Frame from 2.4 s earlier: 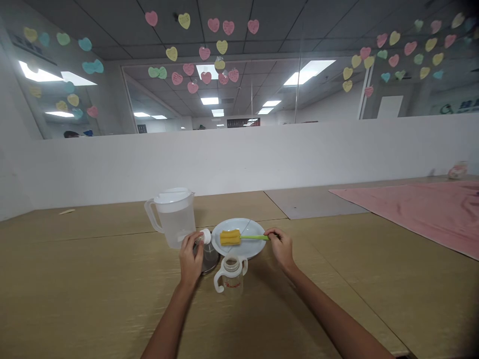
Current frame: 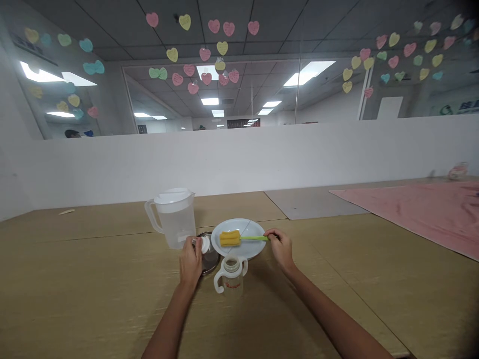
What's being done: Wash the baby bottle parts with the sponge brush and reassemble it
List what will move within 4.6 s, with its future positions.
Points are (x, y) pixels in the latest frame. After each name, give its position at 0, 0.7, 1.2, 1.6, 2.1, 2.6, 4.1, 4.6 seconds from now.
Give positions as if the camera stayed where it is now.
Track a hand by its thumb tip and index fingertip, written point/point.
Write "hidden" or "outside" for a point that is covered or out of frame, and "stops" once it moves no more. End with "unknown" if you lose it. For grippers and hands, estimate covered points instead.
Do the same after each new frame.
yellow sponge brush with green handle: (239, 238) (240, 239) (240, 239) (240, 239) (240, 239) (239, 239) (241, 236) (246, 225)
white bottle collar ring: (204, 243) (198, 243) (195, 244) (197, 244) (199, 244) (198, 243) (208, 254) (209, 257)
left hand: (200, 238)/(200, 241) (202, 241)/(202, 241) (204, 240)/(198, 235) (206, 240)/(198, 233) (194, 240)/(191, 235) (194, 242)/(188, 234) (213, 248)/(210, 250) (206, 245)/(204, 248)

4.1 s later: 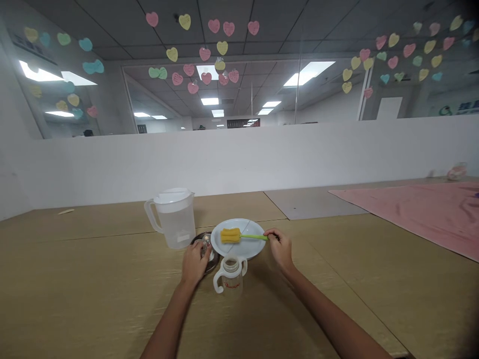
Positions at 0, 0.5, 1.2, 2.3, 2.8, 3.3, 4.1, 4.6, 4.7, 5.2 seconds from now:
yellow sponge brush with green handle: (240, 236) (245, 225) (246, 217) (263, 251) stops
clear silicone bottle nipple: hidden hidden (189, 227) (226, 250) (218, 243) stops
thin wire cleaning brush: (244, 230) (244, 230) (244, 230) (223, 237) (211, 212) (210, 209) (204, 215) (199, 218) (200, 218) (194, 228)
left hand: (212, 248)/(209, 249) (206, 244)/(204, 248) (193, 238)/(195, 230) (223, 250)/(223, 251) (220, 245)/(221, 243) stops
right hand: (271, 235)/(264, 236) (272, 232)/(266, 231) (268, 238)/(262, 235) (247, 235)/(240, 228) (228, 210)/(225, 209) (217, 224)/(216, 223) (215, 229)/(214, 229) (223, 228)/(218, 233) (223, 229)/(217, 234) (215, 230)/(207, 226)

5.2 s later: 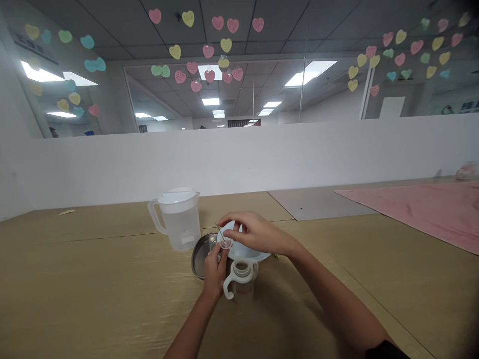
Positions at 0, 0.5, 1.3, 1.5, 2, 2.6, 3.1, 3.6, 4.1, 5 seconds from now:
thin wire cleaning brush: (221, 232) (224, 235) (229, 238) (229, 240) hidden hidden (229, 239) (228, 239) (226, 240) hidden
right hand: (226, 232)/(218, 228) (230, 232)/(220, 233) (236, 234)/(225, 239) (237, 236)/(227, 244) (237, 238)/(225, 246) (235, 241)/(228, 251) (237, 234)/(231, 244) (231, 242)/(226, 250) (232, 237)/(225, 243) (233, 244)/(229, 250)

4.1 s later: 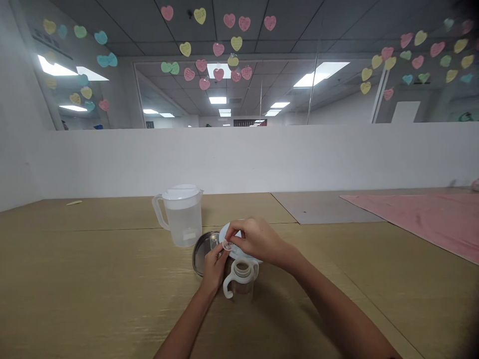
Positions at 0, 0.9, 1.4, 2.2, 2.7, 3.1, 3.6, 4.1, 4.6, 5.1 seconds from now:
thin wire cleaning brush: (228, 239) hidden hidden (247, 239) (241, 240) (239, 238) (248, 252) (250, 238) (248, 246) (245, 240)
left hand: (231, 248)/(235, 246) (232, 248)/(237, 247) (230, 247)/(232, 256) (234, 248)/(236, 249) stops
right hand: (234, 237)/(228, 242) (235, 244)/(231, 249) (230, 241)/(222, 248) (257, 229)/(251, 246) (254, 229)/(246, 246) (253, 229)/(245, 245) (271, 247)/(260, 262) (277, 230)/(266, 240) (272, 240)/(265, 253) (266, 231)/(259, 243)

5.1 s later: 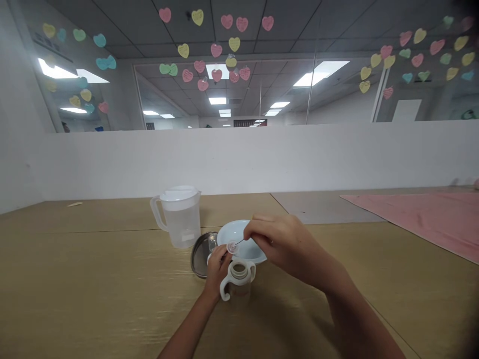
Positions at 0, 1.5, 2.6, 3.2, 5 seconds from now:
thin wire cleaning brush: (239, 241) (229, 238) (226, 234) (228, 238) hidden
right hand: (261, 232)/(253, 245) (239, 226)/(228, 235) (232, 222)/(226, 223) (233, 231)/(229, 238) (231, 250)/(233, 256)

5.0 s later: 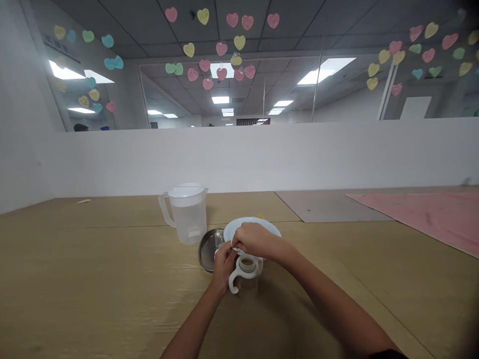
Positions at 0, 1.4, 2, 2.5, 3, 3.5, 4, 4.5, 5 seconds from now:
white bottle collar ring: (216, 253) (216, 253) hidden hidden (220, 250) (222, 250) (218, 234) (220, 230) (226, 236)
clear silicone bottle nipple: (234, 248) (238, 245) (236, 243) (231, 228) (232, 224) (232, 219) (231, 235) (241, 255) (235, 229)
thin wire cleaning brush: hidden (262, 212) (247, 246) (243, 245) (243, 245) hidden hidden hidden hidden
left hand: (238, 246)/(241, 250) (240, 246)/(244, 249) (238, 245)/(242, 246) (226, 243)/(231, 238) (217, 250)/(222, 241) (219, 246)/(218, 242) (214, 239)/(210, 233) (218, 241)/(215, 241) (223, 246)/(223, 236)
right hand: (239, 245)/(241, 252) (271, 194)/(263, 190) (252, 247)/(242, 235) (237, 233)/(235, 238) (257, 253)/(254, 248) (236, 219)/(230, 224) (234, 248)/(229, 247) (243, 262)/(234, 253) (229, 236)/(225, 227)

